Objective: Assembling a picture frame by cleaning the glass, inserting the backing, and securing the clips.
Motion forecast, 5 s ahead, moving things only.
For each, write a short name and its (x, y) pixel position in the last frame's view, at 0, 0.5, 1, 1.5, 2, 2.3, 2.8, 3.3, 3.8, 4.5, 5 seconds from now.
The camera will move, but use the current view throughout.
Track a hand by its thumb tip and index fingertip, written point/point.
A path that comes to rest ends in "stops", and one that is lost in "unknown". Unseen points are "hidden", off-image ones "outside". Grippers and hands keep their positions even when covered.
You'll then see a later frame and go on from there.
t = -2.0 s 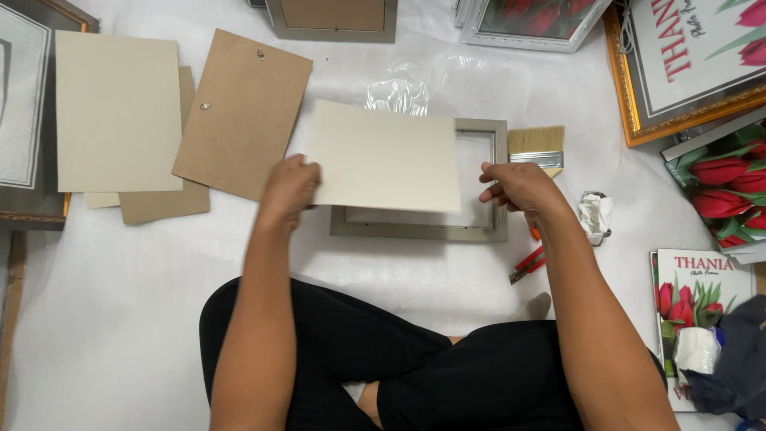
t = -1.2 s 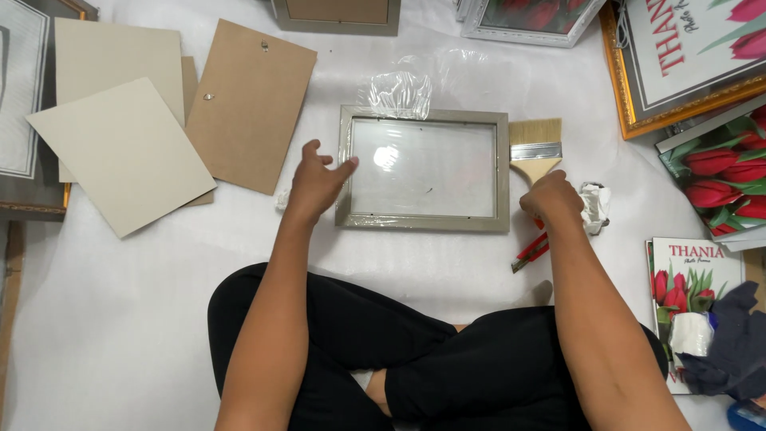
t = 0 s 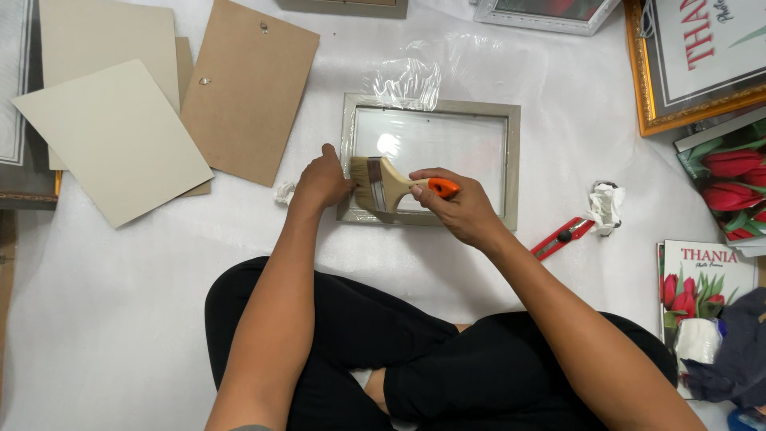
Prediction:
paintbrush with orange-tipped handle: (393, 186) (397, 184) (404, 202) (390, 208) (471, 198) (470, 204) (532, 175) (501, 183) (485, 97) (407, 149) (466, 132)
left hand: (349, 183)/(331, 161) (361, 191)/(339, 165) (414, 315)/(404, 304) (482, 377)/(481, 368) (395, 394)/(394, 392) (406, 387)/(394, 392) (388, 370)/(379, 375) (410, 277)/(411, 259) (337, 94)/(340, 85) (341, 106)/(335, 97) (342, 116)/(334, 109)
right hand: (413, 189)/(413, 179) (418, 184)/(417, 174) (422, 197)/(417, 184) (409, 201)/(394, 188) (484, 194)/(480, 173) (485, 201)/(480, 179) (546, 155)/(546, 139) (511, 132)/(513, 136) (506, 102)/(501, 100) (424, 154)/(420, 156) (489, 135)/(482, 137)

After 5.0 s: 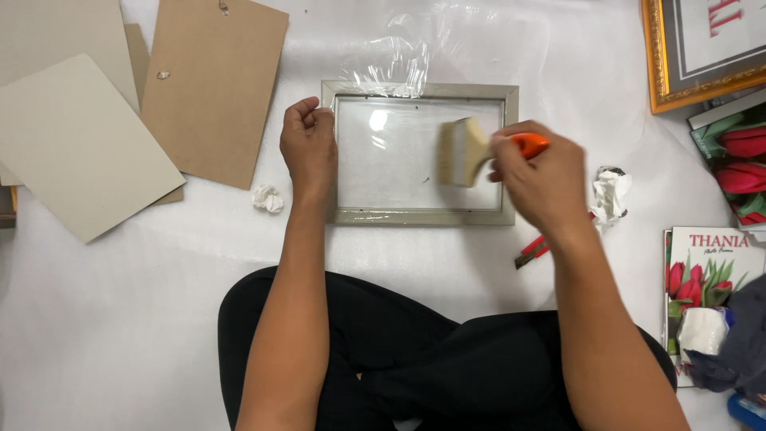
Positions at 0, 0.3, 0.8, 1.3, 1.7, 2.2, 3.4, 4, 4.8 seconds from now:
paintbrush with orange-tipped handle: (474, 151) (465, 145) (410, 158) (423, 154) (427, 150) (385, 163) (435, 159) (514, 172) (415, 166)
left hand: (328, 112)/(318, 103) (327, 113)/(318, 101) (350, 124)/(356, 120) (397, 390)/(393, 388) (377, 360)/(372, 371) (335, 116)/(328, 107) (345, 114)/(329, 106) (340, 114)/(330, 106) (347, 117)/(342, 111)
right hand: (496, 144)/(488, 142) (488, 139)/(481, 140) (435, 146)/(430, 149) (440, 149)/(436, 150) (447, 146)/(443, 147) (414, 152)/(405, 151) (451, 155)/(446, 154) (534, 158)/(530, 160) (433, 158)/(432, 157)

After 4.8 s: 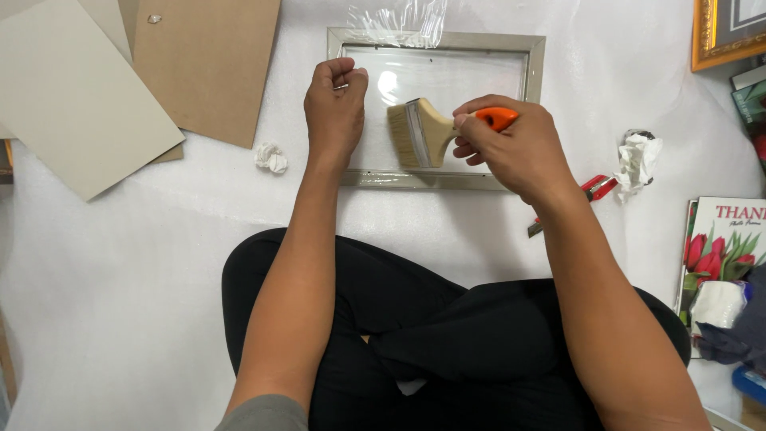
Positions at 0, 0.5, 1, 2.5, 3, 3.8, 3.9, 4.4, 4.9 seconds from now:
paintbrush with orange-tipped handle: (436, 131) (479, 109) (406, 99) (631, 71) stops
grey picture frame with glass: (432, 110) (432, 110) (432, 110) (440, 111) (446, 130) stops
large crumpled white tissue: (637, 163) (637, 163) (637, 163) (637, 163) (637, 163) (651, 153) (653, 152) (677, 58) (496, 100)
left hand: (361, 74)/(355, 67) (367, 71)/(358, 61) (352, 61)/(327, 50) (363, 110)/(337, 98) (368, 108)/(335, 100) (408, 91)/(375, 46) (400, 85)/(359, 36) (412, 65)/(394, 40) (471, 120)/(466, 91)
right hand: (459, 121)/(456, 120) (519, 98)/(508, 94) (435, 93)/(430, 90) (532, 136)/(556, 128) (531, 144)/(558, 160) (628, 132)/(626, 122) (640, 159)/(674, 146) (664, 67)/(668, 44) (489, 110)/(485, 88)

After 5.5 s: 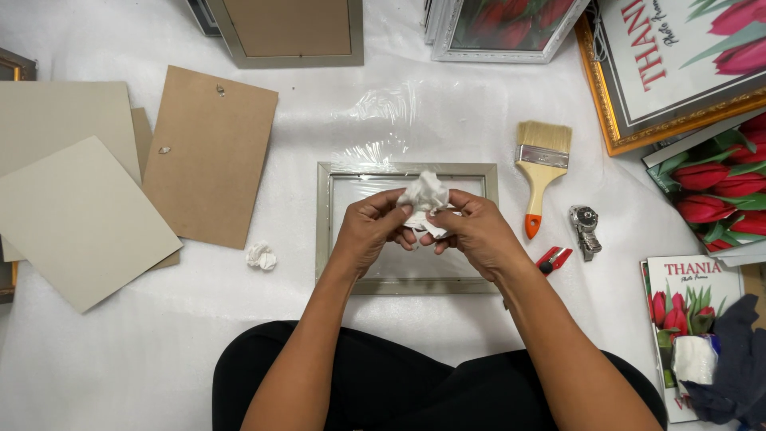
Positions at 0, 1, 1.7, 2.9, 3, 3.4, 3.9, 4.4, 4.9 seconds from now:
large crumpled white tissue: (424, 205) (427, 215) (464, 208) (361, 198) (389, 201) (483, 206) (355, 226) (451, 240) (383, 258)
left hand: (409, 207)/(413, 195) (418, 209)/(412, 191) (337, 179)/(313, 173) (288, 161)/(308, 183) (289, 160)/(308, 182) (293, 159)/(316, 183) (296, 163)/(314, 184) (298, 157)/(314, 181) (307, 163)/(333, 198)
right hand: (430, 216)/(425, 203) (427, 204)/(430, 192) (446, 225)/(456, 204) (345, 234)/(360, 201) (368, 233)/(388, 201) (443, 210)/(477, 196) (323, 259)/(353, 225) (405, 240)/(447, 230) (355, 293)/(383, 255)

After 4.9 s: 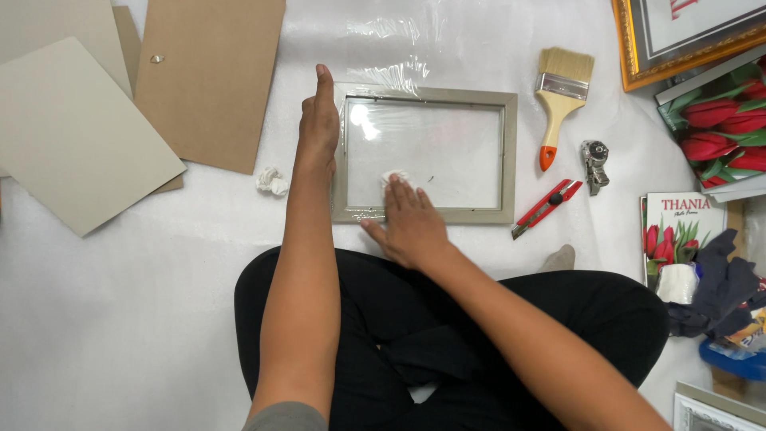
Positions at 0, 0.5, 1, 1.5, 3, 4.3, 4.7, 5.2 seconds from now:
large crumpled white tissue: (395, 182) (443, 176) (406, 183) (439, 175) (321, 153) (392, 100) (413, 138) (438, 182)
left hand: (319, 66)/(343, 115) (320, 59)/(322, 96) (384, 120)/(347, 93) (424, 194)/(429, 185) (329, 171)/(329, 178) (402, 117)/(398, 120) (465, 123)/(458, 129) (435, 188)/(427, 194)
right hand: (363, 220)/(390, 183) (444, 191)/(444, 167) (413, 189)/(412, 191) (488, 121)/(494, 101) (518, 97)/(517, 82) (539, 68)/(535, 59) (544, 66)/(539, 56) (533, 74)/(529, 64)

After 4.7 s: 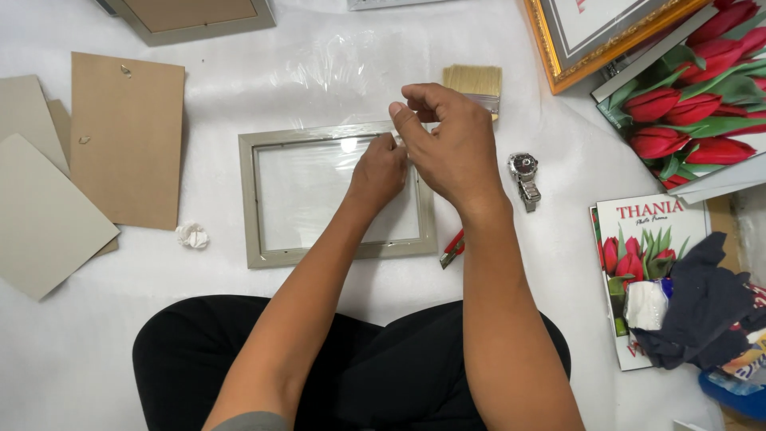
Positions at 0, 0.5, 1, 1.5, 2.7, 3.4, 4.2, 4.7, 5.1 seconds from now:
large crumpled white tissue: (354, 175) (384, 215) (307, 202) (394, 211) hidden (288, 208) (323, 172) (344, 150) hidden
left hand: (403, 156)/(398, 162) (381, 221)/(375, 228) (302, 212)/(300, 216) (386, 222)/(390, 227) (338, 210)/(361, 178) (287, 223)/(289, 217) (329, 220)/(333, 217) (342, 164)/(345, 168) (398, 166)/(400, 171)
right hand: (397, 109)/(405, 96) (389, 117)/(399, 105) (381, 119)/(390, 108) (374, 131)/(386, 120) (387, 125)/(387, 111) (396, 124)/(398, 111) (398, 132)/(399, 117) (400, 116)/(400, 101) (408, 106)/(402, 97)

